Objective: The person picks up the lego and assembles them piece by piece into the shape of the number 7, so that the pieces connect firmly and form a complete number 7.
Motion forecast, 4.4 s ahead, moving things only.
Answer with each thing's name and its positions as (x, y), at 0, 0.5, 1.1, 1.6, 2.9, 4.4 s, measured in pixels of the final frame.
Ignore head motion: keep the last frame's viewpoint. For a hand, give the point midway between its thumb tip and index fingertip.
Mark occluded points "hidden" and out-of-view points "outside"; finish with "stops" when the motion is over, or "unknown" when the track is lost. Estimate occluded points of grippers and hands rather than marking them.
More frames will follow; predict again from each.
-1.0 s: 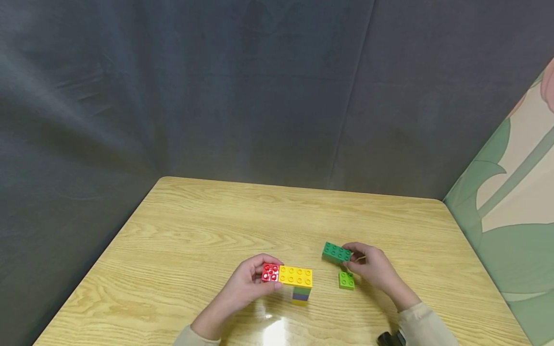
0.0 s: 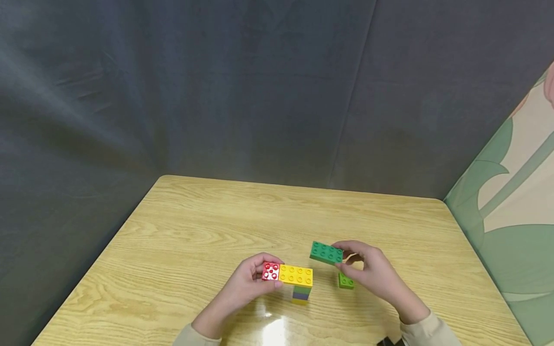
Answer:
dark green long lego brick: (326, 254) (321, 256) (308, 260) (296, 263) (282, 267) (280, 269)
left hand: (289, 276) (289, 276) (290, 276) (290, 275) (290, 276) (282, 264)
right hand: (340, 256) (334, 258) (321, 262) (309, 265) (295, 270) (295, 274)

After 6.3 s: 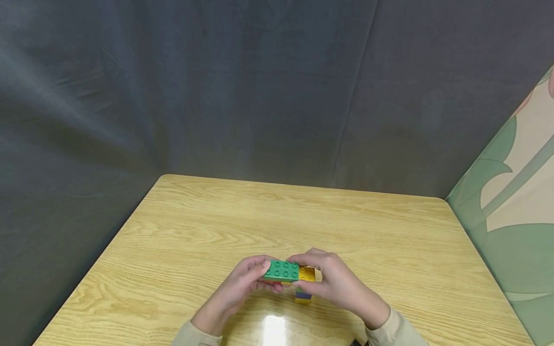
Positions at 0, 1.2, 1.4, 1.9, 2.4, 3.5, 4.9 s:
right hand: (297, 274) (310, 272) (313, 272) (328, 270) (339, 270) (350, 274) (348, 273)

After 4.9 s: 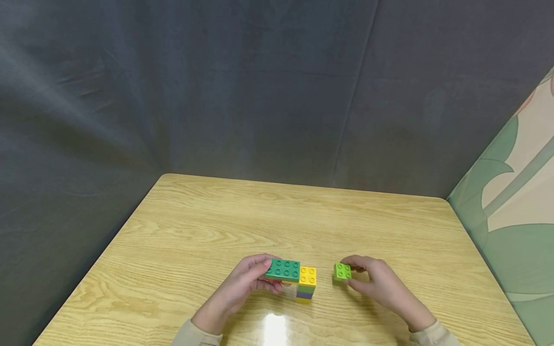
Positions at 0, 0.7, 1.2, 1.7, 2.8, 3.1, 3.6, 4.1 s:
lime green square lego brick: (342, 272) (333, 267) (323, 267) (313, 270) stops
right hand: (348, 272) (340, 267) (331, 267) (319, 270) (314, 275) stops

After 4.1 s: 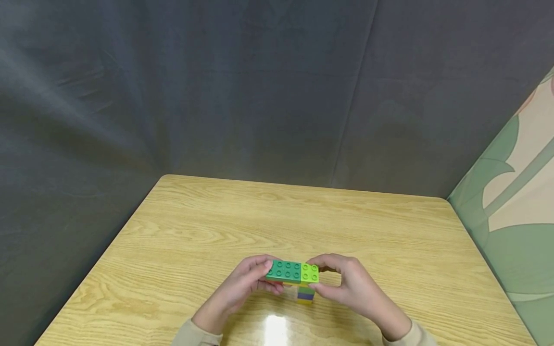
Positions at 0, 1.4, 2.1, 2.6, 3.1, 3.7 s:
dark green long lego brick: (284, 271) (288, 263) (292, 248) (293, 239) (292, 237) hidden
lime green square lego brick: (310, 273) (313, 265) (316, 250) (315, 242) (313, 240) hidden
red square lego plate: hidden (279, 273) (283, 258) (285, 246) (285, 244) hidden
yellow, blue and green lego stack: (306, 293) (309, 289) (311, 283) (311, 278) (311, 276) hidden
left hand: (285, 266) (283, 259) (281, 253) (284, 251) (285, 248) unknown
right hand: (313, 276) (317, 267) (322, 252) (326, 241) (324, 240) unknown

